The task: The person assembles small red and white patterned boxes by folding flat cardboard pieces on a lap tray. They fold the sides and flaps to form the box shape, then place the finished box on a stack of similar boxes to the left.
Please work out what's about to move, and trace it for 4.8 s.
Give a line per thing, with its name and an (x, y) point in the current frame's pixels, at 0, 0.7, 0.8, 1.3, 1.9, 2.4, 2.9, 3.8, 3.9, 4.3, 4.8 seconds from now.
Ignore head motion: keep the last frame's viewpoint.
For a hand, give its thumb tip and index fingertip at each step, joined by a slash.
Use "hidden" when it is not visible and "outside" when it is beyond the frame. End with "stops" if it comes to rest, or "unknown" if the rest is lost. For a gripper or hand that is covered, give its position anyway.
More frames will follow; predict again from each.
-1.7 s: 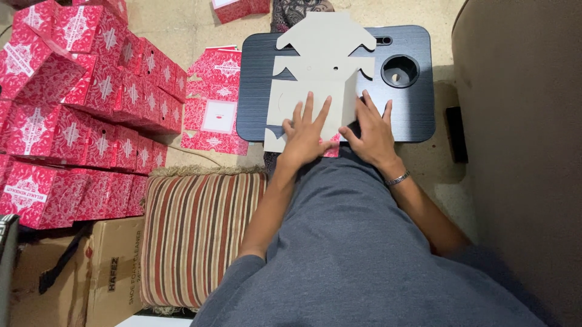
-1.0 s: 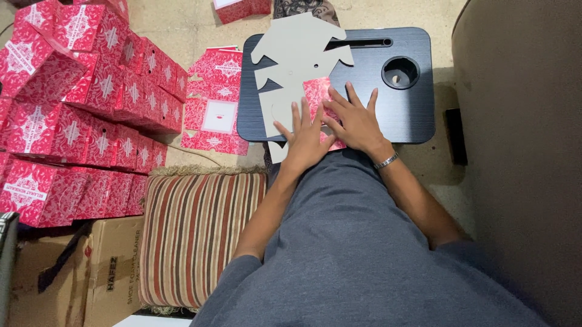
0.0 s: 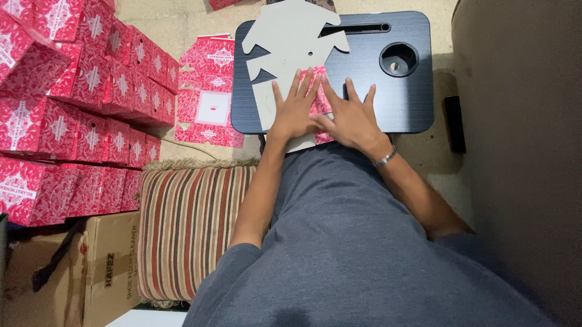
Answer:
red and white patterned cardboard box blank: (294, 70) (295, 71) (296, 70) (296, 73) (303, 106) (306, 114) (309, 121) stops
left hand: (332, 125)/(321, 77) (327, 126)/(321, 78) (326, 122)/(321, 80) (330, 126)/(321, 81) (328, 120)/(330, 104) (332, 123)/(321, 90) (333, 132)/(327, 98) (338, 128)/(339, 102) (339, 129)/(340, 103) (338, 130)/(338, 103) (338, 127)/(336, 96)
right hand: (310, 115)/(323, 77) (307, 104)/(314, 68) (314, 115)/(318, 81) (342, 141)/(326, 115) (348, 155)/(347, 154) (331, 100)/(352, 64) (359, 82)/(370, 55) (342, 136)/(339, 131) (344, 140)/(340, 132) (337, 117)/(336, 85) (347, 132)/(338, 116)

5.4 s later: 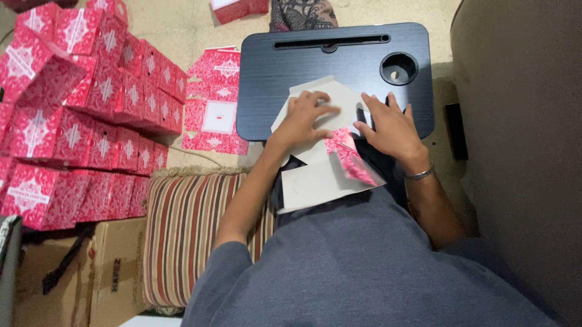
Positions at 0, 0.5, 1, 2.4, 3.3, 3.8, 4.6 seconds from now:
red and white patterned cardboard box blank: (323, 150) (327, 150) (328, 150) (328, 150) (322, 143) (320, 139) (325, 138)
left hand: (334, 136)/(341, 116) (342, 136)/(333, 97) (342, 136)/(329, 92) (341, 136)/(337, 104) (340, 126)/(339, 90) (303, 120)/(271, 92) (324, 141)/(321, 114)
right hand: (357, 125)/(362, 94) (351, 113)/(373, 82) (354, 106)/(369, 73) (333, 110)/(331, 88) (329, 125)/(332, 98) (324, 116)/(331, 91) (326, 117)/(317, 100)

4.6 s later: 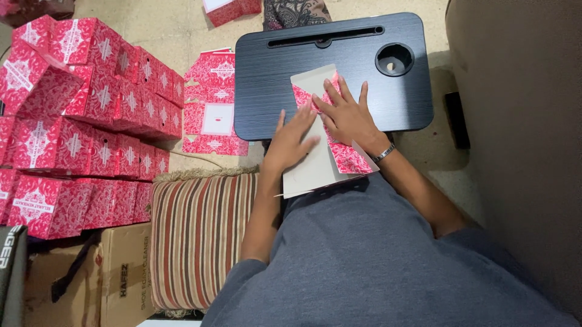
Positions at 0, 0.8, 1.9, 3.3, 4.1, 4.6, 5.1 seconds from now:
red and white patterned cardboard box blank: (322, 134) (321, 136) (329, 128) (331, 116) (334, 104) stops
left hand: (321, 137)/(317, 111) (312, 107)/(298, 83) (310, 152)/(287, 118) (327, 139)/(318, 110) (327, 139)/(317, 110) (328, 113)/(319, 83) (284, 129)/(278, 114)
right hand: (322, 114)/(313, 97) (317, 117)/(312, 98) (327, 106)/(323, 96) (324, 118)/(317, 99) (325, 114)/(324, 88) (325, 113)/(325, 87) (329, 110)/(332, 93)

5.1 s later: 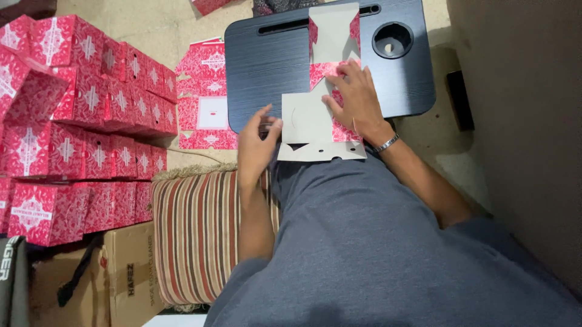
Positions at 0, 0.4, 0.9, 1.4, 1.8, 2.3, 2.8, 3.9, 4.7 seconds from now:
red and white patterned cardboard box blank: (333, 87) (333, 86) (325, 85) (325, 86) (326, 80) (326, 71) (325, 69) (321, 44) (323, 43)
left hand: (278, 121)/(272, 105) (295, 135)/(287, 136) (308, 137)/(323, 115) (319, 143)/(322, 124) (330, 154)/(315, 131) (331, 114)/(312, 93) (322, 132)/(312, 113) (337, 144)/(327, 109) (333, 140)/(311, 114)
right hand: (325, 98)/(327, 80) (329, 94)/(333, 87) (334, 98)/(327, 66) (325, 98)/(326, 71) (327, 86)/(330, 62) (327, 76)/(331, 52) (328, 72)/(330, 51) (322, 44)/(321, 34) (318, 66)/(323, 42)

